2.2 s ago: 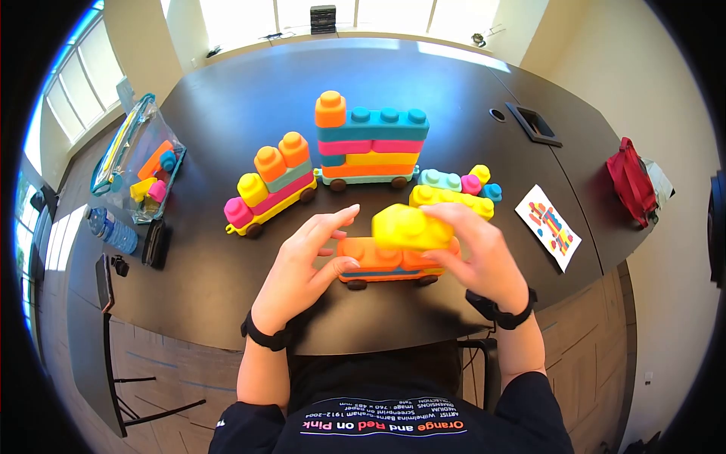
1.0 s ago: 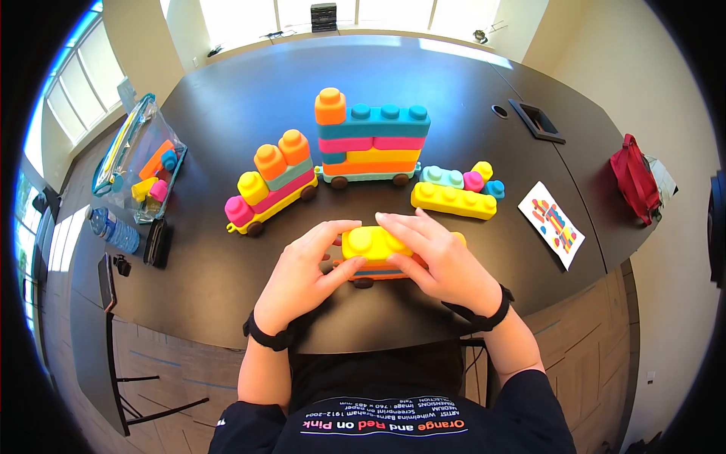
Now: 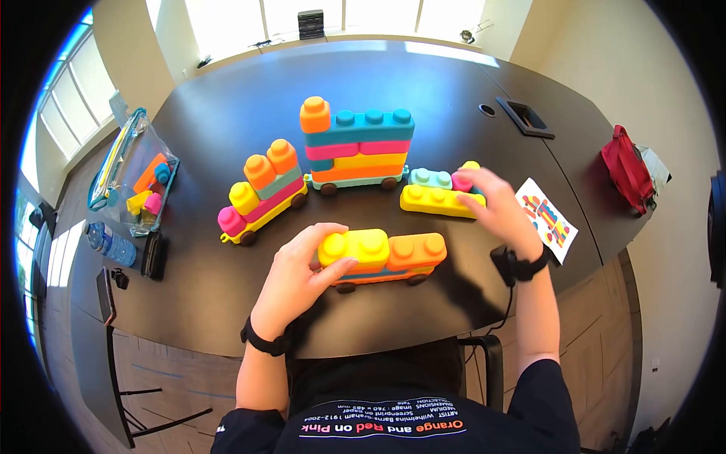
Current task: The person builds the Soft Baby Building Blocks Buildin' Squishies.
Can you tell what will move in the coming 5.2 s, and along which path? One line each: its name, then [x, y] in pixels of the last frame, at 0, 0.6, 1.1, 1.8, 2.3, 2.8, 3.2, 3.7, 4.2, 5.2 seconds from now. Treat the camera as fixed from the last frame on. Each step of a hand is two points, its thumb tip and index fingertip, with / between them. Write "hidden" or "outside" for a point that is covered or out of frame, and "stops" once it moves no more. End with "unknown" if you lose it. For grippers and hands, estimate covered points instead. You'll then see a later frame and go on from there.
yellow two-stud block: [355, 249] [356, 247] [357, 248] [359, 248] [359, 246] [359, 247] [360, 247] [360, 248] [357, 248] [356, 263]
yellow single-stud block: [471, 166] [472, 153] [406, 242] [409, 242] [410, 242] [409, 243] [411, 243] [410, 242] [407, 244] [403, 260]
blue single-stud block: [481, 187] [481, 187] [481, 187] [481, 187] [481, 187] [486, 177] [443, 235] [441, 239] [440, 240] [434, 258]
long yellow four-stud block: [440, 201] [440, 201] [440, 201] [440, 201] [440, 201] [440, 201] [440, 201] [440, 201] [440, 201] [402, 222]
left hand: [353, 258]/[344, 228] [356, 256]/[346, 227] [356, 257]/[345, 228] [355, 257]/[347, 226] [357, 257]/[347, 227] [356, 257]/[348, 227] [355, 258]/[349, 226] [355, 256]/[347, 226] [352, 256]/[344, 226] [342, 240]/[331, 185]
right hand: [459, 194]/[457, 171] [472, 155]/[478, 146] [411, 249]/[401, 225] [410, 249]/[402, 223] [444, 200]/[439, 178] [487, 173]/[492, 166] [444, 231]/[446, 215] [431, 243]/[436, 221] [451, 228]/[443, 215] [458, 237]/[457, 197]

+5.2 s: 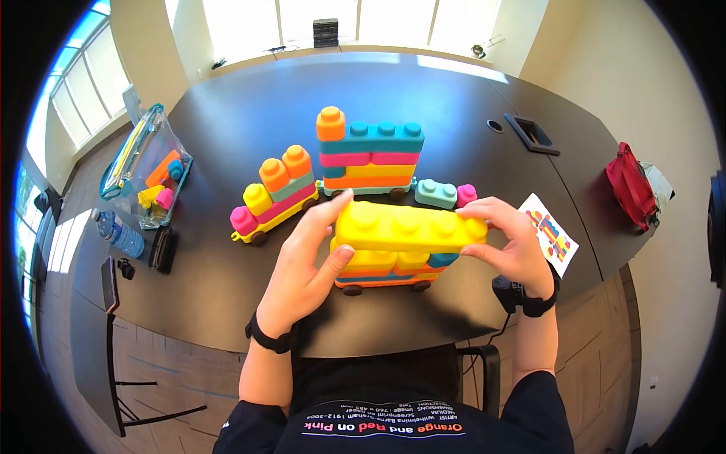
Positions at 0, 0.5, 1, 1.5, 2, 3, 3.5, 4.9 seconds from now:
orange toy wagon with stacked blocks: [387, 278] [387, 278] [387, 278] [384, 279] [383, 281] [384, 282] [385, 281] [426, 240]
yellow two-stud block: [365, 261] [365, 261] [365, 261] [362, 268] [361, 267] [361, 268] [362, 267] [421, 212]
yellow single-stud block: [412, 260] [412, 260] [412, 260] [406, 264] [403, 265] [404, 266] [405, 265] [464, 227]
blue single-stud block: [442, 259] [442, 259] [442, 259] [437, 262] [435, 261] [434, 263] [436, 263] [490, 237]
long yellow four-stud block: [410, 228] [394, 242] [394, 242] [391, 242] [392, 241] [390, 252] [391, 252] [457, 208]
mint two-stud block: [436, 193] [436, 193] [436, 193] [434, 192] [447, 167] [396, 228] [399, 229] [479, 188]
pink single-stud block: [466, 195] [466, 195] [466, 195] [466, 195] [466, 195] [466, 195] [463, 191] [520, 208]
left hand: [353, 242]/[345, 190] [347, 249]/[343, 216] [343, 251]/[340, 217] [340, 251]/[337, 217] [342, 251]/[339, 216] [338, 248]/[338, 215] [343, 249]/[338, 215] [296, 208]/[280, 164]
right hand: [461, 246]/[461, 208] [439, 255]/[435, 219] [437, 251]/[431, 212] [445, 191]/[450, 173] [460, 172]/[463, 156] [450, 194]/[450, 162] [462, 196]/[462, 175] [471, 243]/[479, 205]

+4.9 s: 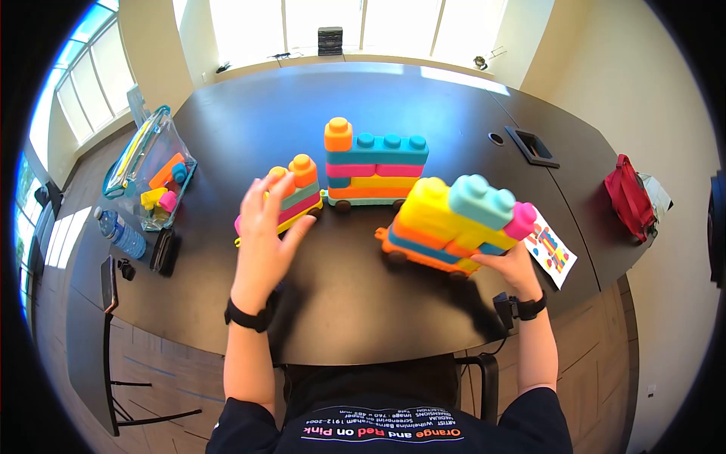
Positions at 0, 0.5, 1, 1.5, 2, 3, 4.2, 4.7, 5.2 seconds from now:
orange toy wagon with stacked blocks: [429, 251] [461, 213] [453, 218] stops
yellow two-stud block: [424, 224] [458, 182] [449, 188] stops
yellow single-stud block: [466, 238] [490, 196] [480, 202] stops
blue single-stud block: [491, 249] [511, 208] [498, 214] stops
long yellow four-stud block: [459, 220] [485, 177] [475, 184] stops
mint two-stud block: [481, 201] [497, 158] [486, 167] stops
pink single-stud block: [521, 220] [531, 180] [519, 188] stops
left hand: [303, 216]/[289, 172] [269, 213]/[269, 168] [273, 215]/[269, 168] [276, 219]/[268, 170] [90, 292]/[70, 293] [79, 353]/[69, 356] [81, 344]/[70, 344] [78, 336]/[67, 338] [169, 255]/[149, 247]
right hand: [472, 255]/[480, 218] [496, 211]/[504, 190] [483, 217]/[492, 195] [479, 219]/[490, 197] [608, 243]/[633, 229] [640, 307]/[643, 303] [636, 300]/[642, 293] [625, 294]/[629, 276] [616, 282]/[612, 274]

